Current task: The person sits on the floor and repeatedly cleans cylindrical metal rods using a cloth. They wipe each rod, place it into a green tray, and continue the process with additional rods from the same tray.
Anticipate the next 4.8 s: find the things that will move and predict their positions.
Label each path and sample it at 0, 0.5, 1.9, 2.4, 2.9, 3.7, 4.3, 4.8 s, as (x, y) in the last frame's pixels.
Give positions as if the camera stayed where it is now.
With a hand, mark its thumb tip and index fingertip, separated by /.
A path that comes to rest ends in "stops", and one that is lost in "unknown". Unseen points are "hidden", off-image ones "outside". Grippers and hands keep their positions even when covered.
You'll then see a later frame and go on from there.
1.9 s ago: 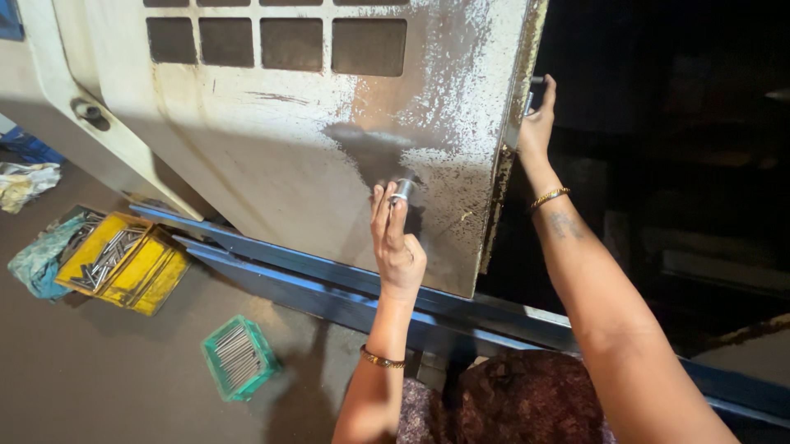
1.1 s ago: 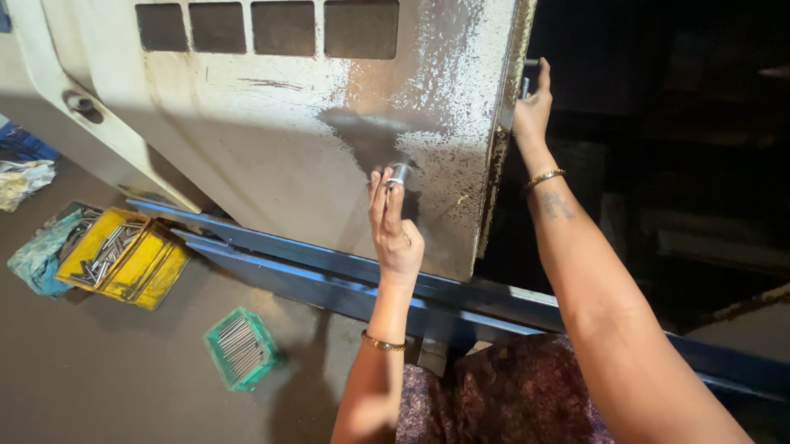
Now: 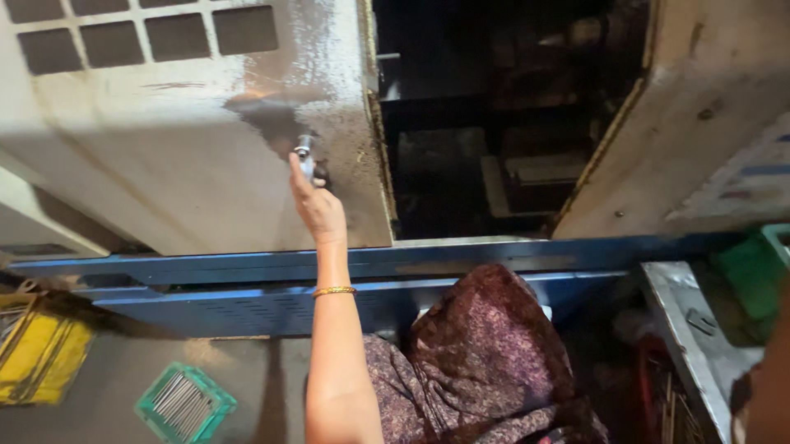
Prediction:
cream sliding machine door: (204, 121) (205, 116) (335, 96) (360, 102) (347, 105) stops
steel rod with machined tip: hidden hidden (715, 181) (714, 177) (659, 245) (600, 317) hidden hidden
left hand: (316, 190)/(291, 151) (317, 184)/(312, 167) (485, 209)/(492, 191) (502, 207)/(510, 180) (521, 300)/(508, 269) (612, 335)/(595, 303) (619, 335)/(600, 323) (609, 321)/(600, 317)

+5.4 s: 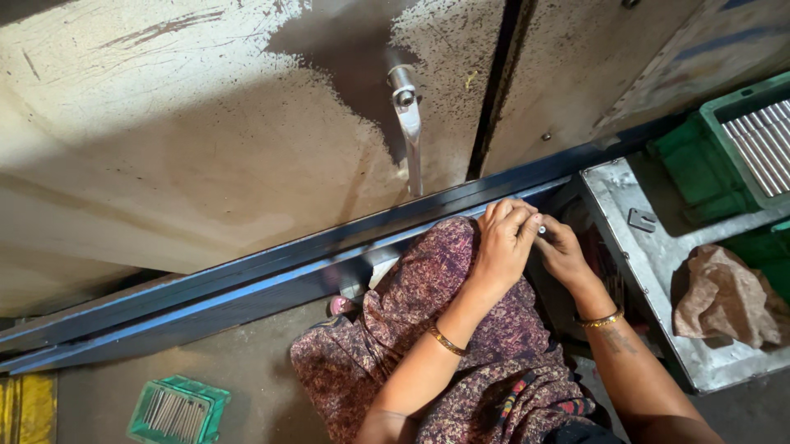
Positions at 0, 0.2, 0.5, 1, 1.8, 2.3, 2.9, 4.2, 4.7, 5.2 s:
steel rod with machined tip: (542, 231) (547, 225) (618, 218) (648, 227) (640, 218) (585, 222) (562, 229) (574, 226) (555, 228) (549, 227)
small flat metal gauge: (642, 220) (642, 220) (640, 222) (637, 227) (629, 222) (558, 223) (544, 223) (544, 219) (543, 223) (537, 223)
left hand: (538, 218)/(536, 217) (539, 216)/(538, 212) (569, 226)/(574, 218) (592, 230)/(598, 224) (587, 226)/(589, 223) (556, 194)/(574, 205) (543, 188)/(552, 209) (540, 186)/(547, 206) (538, 189)/(547, 208) (533, 187)/(541, 207)
right hand: (529, 233)/(524, 224) (535, 233)/(531, 220) (603, 213)/(606, 204) (633, 219)/(652, 212) (621, 215)/(636, 211) (581, 232)/(589, 212) (568, 239)/(562, 228) (574, 240)/(576, 223) (553, 238)/(558, 222) (549, 238)/(552, 227)

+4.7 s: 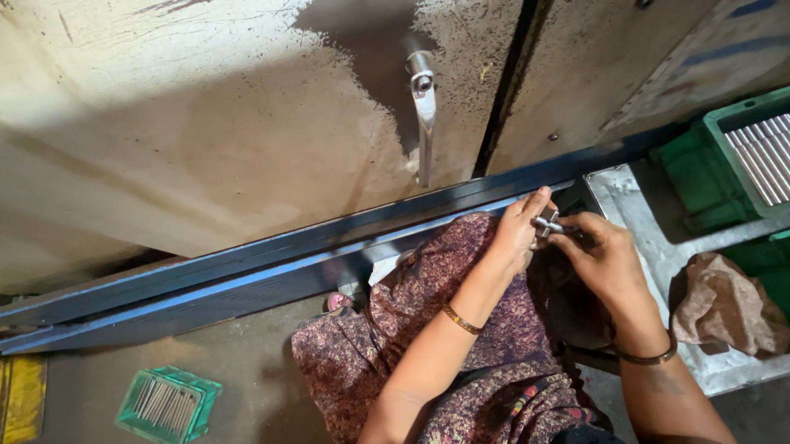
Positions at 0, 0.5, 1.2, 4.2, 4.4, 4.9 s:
steel rod with machined tip: (558, 228) (552, 228) (615, 214) hidden hidden hidden
small flat metal gauge: (546, 222) (539, 221) (580, 233) hidden hidden (631, 233)
pinkish beige cloth: (728, 306) (728, 306) (728, 306) (528, 200) (534, 198) (519, 272)
left hand: (542, 190)/(550, 210) (536, 189)/(544, 208) (567, 218)/(565, 211) (525, 195)/(524, 187) (531, 207)/(497, 169) (533, 253)/(518, 204)
right hand: (555, 238)/(560, 223) (551, 239)/(555, 228) (595, 227)/(604, 219) (565, 177)/(563, 159) (566, 177)/(565, 157) (565, 225)/(522, 184)

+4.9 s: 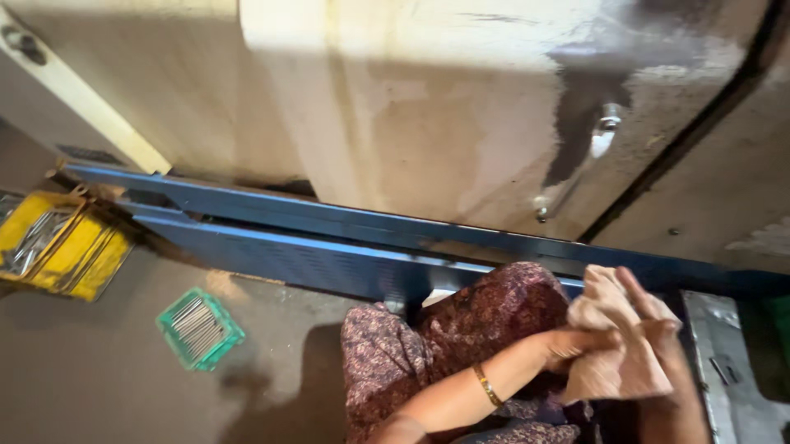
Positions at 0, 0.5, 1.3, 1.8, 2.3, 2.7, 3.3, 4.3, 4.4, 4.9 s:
pinkish beige cloth: (614, 339) (571, 312) (590, 328) (573, 346) (567, 344) (574, 337) (578, 317) (579, 316) (562, 314) (453, 260)
left hand: (623, 338)/(616, 294) (591, 307)/(588, 283) (602, 315)/(589, 286) (557, 340)/(563, 331) (554, 346)/(564, 341) (567, 336)/(576, 331) (580, 321)/(588, 310) (557, 287)/(547, 264) (540, 280)/(528, 257) (424, 242)/(429, 231)
right hand: (678, 315)/(638, 270) (581, 324)/(602, 279) (595, 375)/(605, 369) outside outside outside outside (545, 342)/(574, 303) (533, 338)/(548, 305) (552, 347)/(558, 322)

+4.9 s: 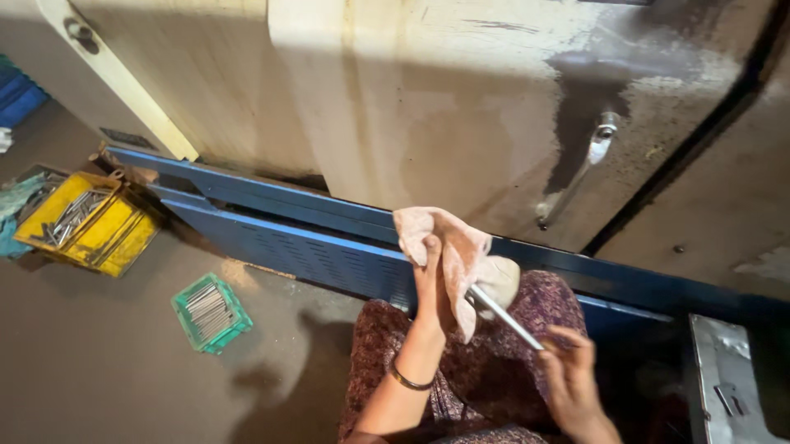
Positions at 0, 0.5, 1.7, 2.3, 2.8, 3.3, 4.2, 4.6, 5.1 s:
pinkish beige cloth: (454, 259) (494, 300) (515, 356) (557, 356) (537, 302) (657, 349) (752, 384) stops
plain steel rod: (506, 318) (501, 291) (565, 324) (685, 340) (607, 336) hidden hidden (621, 288) (541, 253)
left hand: (429, 240)/(436, 232) (493, 283)/(504, 273) (541, 345)/(541, 342) (564, 368)/(546, 365) (549, 346)/(550, 309) (589, 403)/(606, 356) (593, 375)/(612, 362) (568, 356)/(583, 316) (548, 340)/(555, 319)
right hand: (545, 352)/(553, 328) (502, 342)/(516, 300) (549, 322)/(523, 321) (772, 349)/(705, 332) (606, 338)/(577, 324) (632, 374)/(641, 338) (751, 383)/(763, 348) (649, 267)/(660, 228) (553, 241)/(531, 200)

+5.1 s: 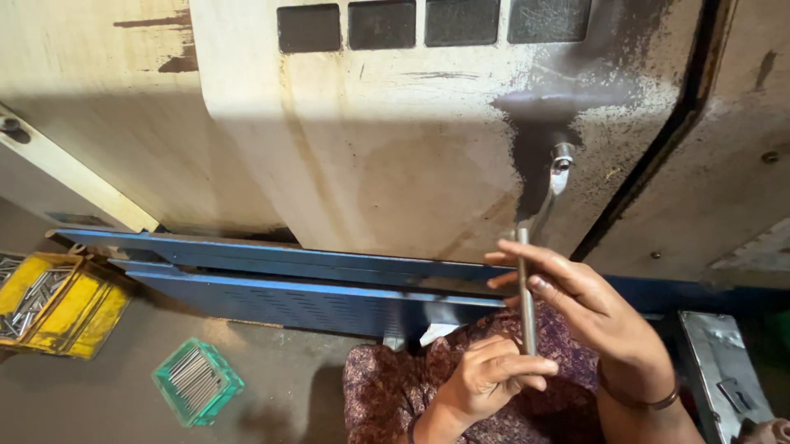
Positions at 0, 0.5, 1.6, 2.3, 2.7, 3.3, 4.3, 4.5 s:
plain steel rod: (526, 294) (494, 269) (536, 250) (515, 242) (514, 246) (509, 248) (515, 250) (521, 245)
left hand: (549, 385)/(552, 362) (545, 347)/(543, 327) (500, 300)/(492, 278) (514, 318)/(512, 308) (519, 326)/(513, 319) (517, 321)/(514, 318) (521, 324)/(521, 324) (522, 321)/(520, 317)
right hand: (536, 281)/(506, 241) (503, 301)/(475, 262) (546, 248)/(523, 258) (511, 240)/(514, 166) (510, 246)/(508, 178) (503, 245)/(500, 179) (516, 232)/(511, 178) (524, 228)/(525, 172)

